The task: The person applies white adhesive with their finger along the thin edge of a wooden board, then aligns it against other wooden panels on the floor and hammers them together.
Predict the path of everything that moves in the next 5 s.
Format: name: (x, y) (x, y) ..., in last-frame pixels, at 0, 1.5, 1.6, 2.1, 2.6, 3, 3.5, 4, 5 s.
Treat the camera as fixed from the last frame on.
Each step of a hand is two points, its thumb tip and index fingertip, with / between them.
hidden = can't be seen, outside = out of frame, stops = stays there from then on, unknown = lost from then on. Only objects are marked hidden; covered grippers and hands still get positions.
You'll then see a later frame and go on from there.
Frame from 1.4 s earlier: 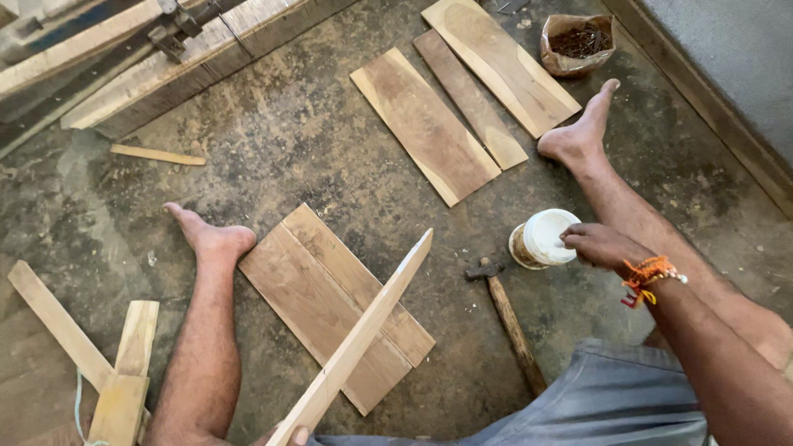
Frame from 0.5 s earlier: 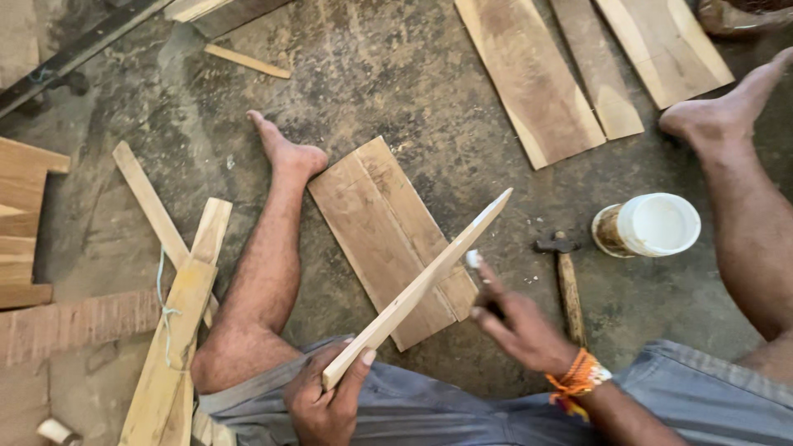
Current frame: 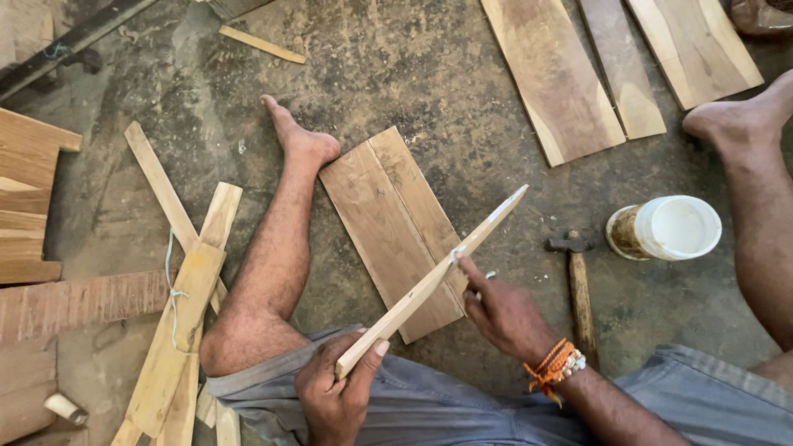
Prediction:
narrow light wooden board: (432, 282) (436, 304) (455, 290) (499, 224) (420, 270) (420, 279) stops
left hand: (377, 344)/(363, 334) (294, 177)/(309, 170) (273, 154)/(298, 149) (271, 139)/(291, 132) (362, 330)/(348, 319) (363, 339)/(349, 329) stops
right hand: (467, 299)/(464, 252) (583, 191)/(606, 155) (677, 124)/(714, 104) (779, 72)/(722, 76) (466, 266)/(465, 236) (476, 269)/(480, 220) (474, 256)/(478, 216) (475, 261)/(482, 224) (450, 287)/(452, 247)

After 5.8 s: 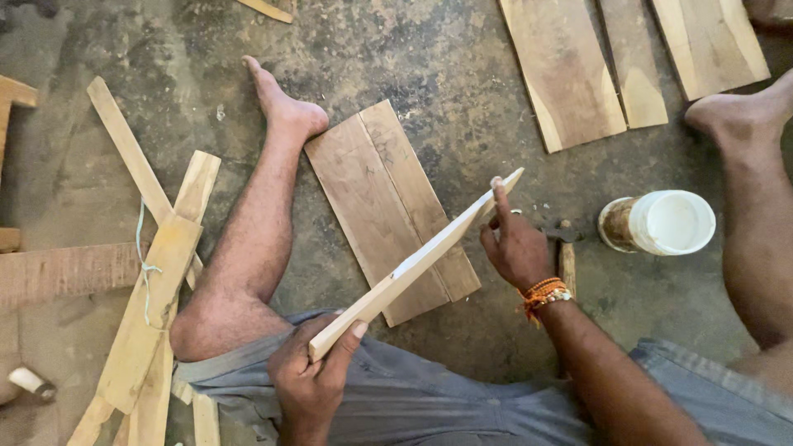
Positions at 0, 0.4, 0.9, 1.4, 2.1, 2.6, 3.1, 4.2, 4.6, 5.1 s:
narrow light wooden board: (419, 264) (419, 256) (419, 259) (418, 257) (420, 259) (424, 260) (427, 265) (440, 284) (442, 277) (444, 274)
left hand: (355, 325)/(339, 317) (354, 316)/(339, 310) (357, 316)/(343, 310) (359, 312)/(345, 308) (365, 309)/(353, 306) (370, 312)/(355, 310) (373, 324)/(357, 315) (359, 361)/(377, 335) (382, 350)/(374, 329) (392, 348)/(376, 327)
right hand: (484, 232)/(501, 183) (461, 266)/(469, 207) (469, 250)/(486, 197) (426, 287)/(434, 227) (421, 317)/(421, 241) (448, 288)/(439, 231) (456, 292)/(448, 236) (484, 303)/(458, 255) (486, 297)/(482, 280) (459, 327)/(446, 286)

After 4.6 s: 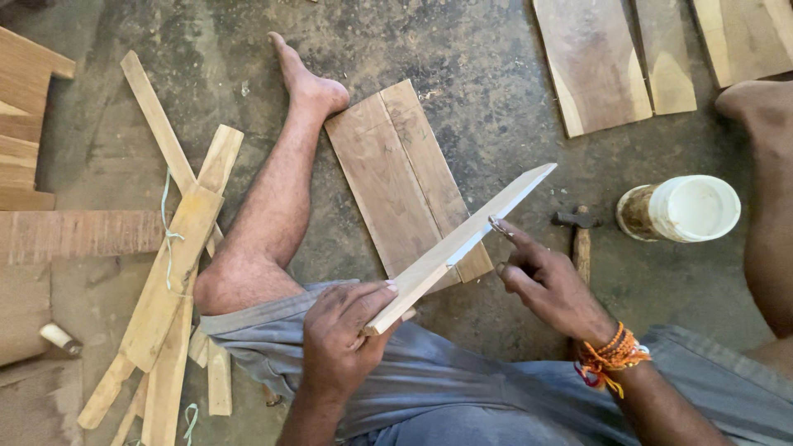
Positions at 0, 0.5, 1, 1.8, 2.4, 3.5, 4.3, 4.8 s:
narrow light wooden board: (462, 247) (465, 243) (462, 242) (463, 242) (467, 243) (453, 225) (452, 222) (464, 227)
left hand: (398, 315)/(392, 292) (408, 313)/(394, 290) (411, 309)/(396, 290) (413, 310)/(396, 292) (418, 312)/(401, 291) (405, 283)/(389, 270) (406, 282)/(394, 269) (418, 291)/(407, 274)
right hand: (504, 276)/(500, 261) (475, 300)/(464, 261) (479, 301)/(473, 250) (462, 308)/(459, 261) (472, 285)/(461, 264) (673, 227)/(659, 206) (690, 258)/(672, 247) (465, 311)/(463, 250)

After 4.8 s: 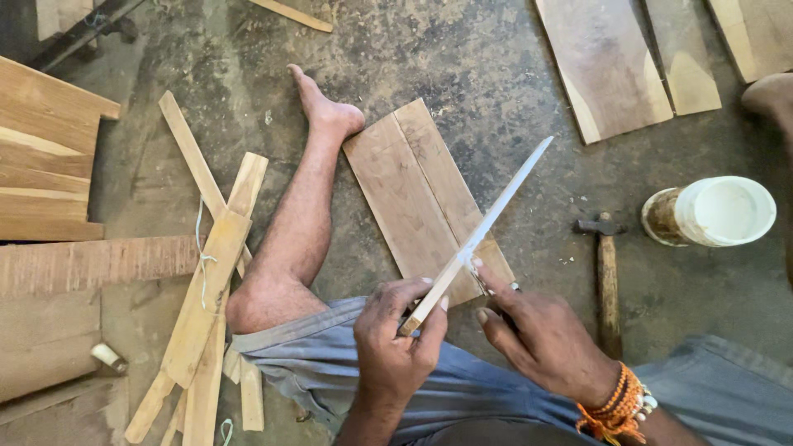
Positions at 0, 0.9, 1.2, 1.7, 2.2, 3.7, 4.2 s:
narrow light wooden board: (480, 235) (478, 234) (481, 235) (481, 236) (479, 234) (467, 237) (464, 234)
left hand: (437, 301)/(424, 285) (440, 307)/(428, 291) (439, 306)/(428, 292) (440, 310)/(428, 293) (440, 310)/(428, 295) (423, 300)/(412, 295) (417, 298)/(406, 292)
right hand: (487, 320)/(481, 259) (471, 348)/(455, 284) (473, 329)/(458, 275) (480, 314)/(470, 268) (484, 309)/(478, 254) (497, 261)/(482, 207) (469, 283)/(466, 221)

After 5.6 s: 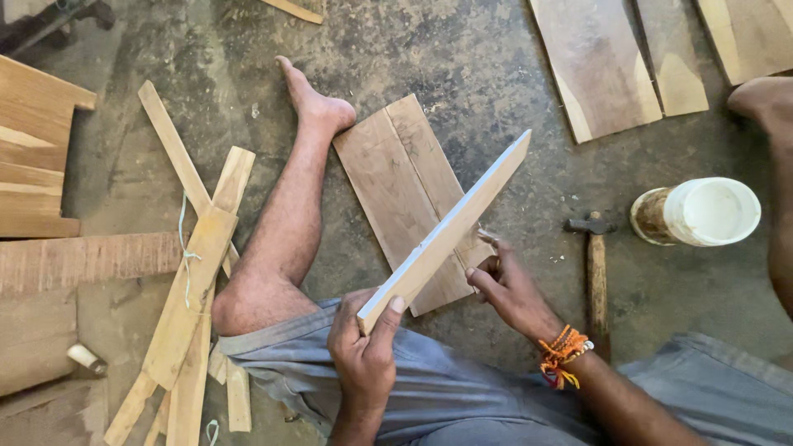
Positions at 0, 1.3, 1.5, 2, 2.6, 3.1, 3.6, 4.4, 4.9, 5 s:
narrow light wooden board: (447, 232) (483, 179) (472, 172) (465, 164) (463, 169) (459, 175) (460, 174) (456, 159) (461, 150) (457, 156)
left hand: (393, 301)/(387, 295) (437, 162)/(417, 155) (448, 161)/(417, 150) (452, 164)/(415, 145) (449, 164)/(414, 145) (446, 166)/(414, 145) (445, 166)/(415, 145) (396, 124)/(383, 118) (386, 122)/(374, 123) (384, 121)/(374, 123)
right hand: (469, 272)/(480, 235) (491, 200)/(516, 169) (485, 198)/(507, 171) (474, 194)/(500, 164) (473, 201)/(499, 169) (470, 206)/(495, 173) (465, 206)/(491, 170) (475, 179)/(493, 157) stops

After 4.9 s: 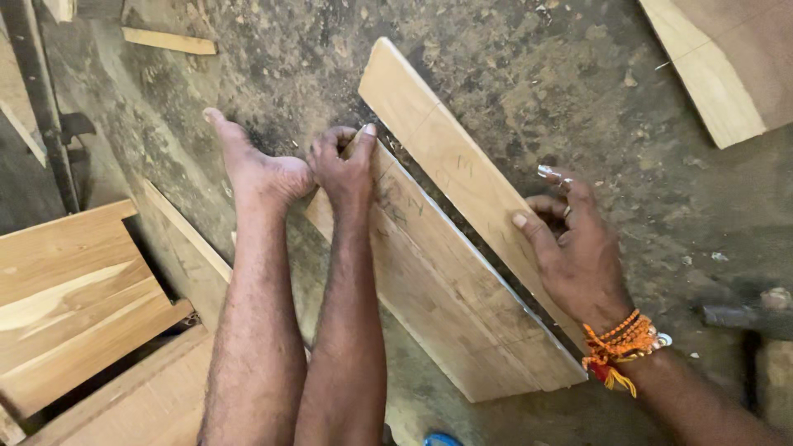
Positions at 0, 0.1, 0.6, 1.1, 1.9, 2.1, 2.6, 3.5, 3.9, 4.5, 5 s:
narrow light wooden board: (477, 186) (472, 196) (467, 203) (465, 202) (477, 211) (471, 210) (478, 225) (460, 263) stops
wooden-handled hammer: (776, 387) (776, 387) (776, 387) (776, 387) (776, 387) (776, 387) (776, 387) (776, 387) outside (752, 336) (668, 270)
left hand: (368, 130)/(353, 137) (365, 130)/(353, 135) (354, 127)/(350, 124) (361, 123)/(352, 116) (373, 117)/(363, 114) (370, 115)/(360, 110) (498, 224)/(415, 205) (503, 232)/(440, 208) (510, 233)/(449, 209) (513, 226)/(454, 204) (512, 224)/(454, 200)
right hand: (519, 217)/(548, 170) (516, 221)/(544, 174) (512, 224)/(538, 182) (510, 222)/(536, 182) (514, 223)/(534, 185) (511, 219)/(524, 182) (517, 220)/(538, 185) (567, 269)/(602, 219) outside (683, 325)/(753, 282) (601, 272)/(631, 204)

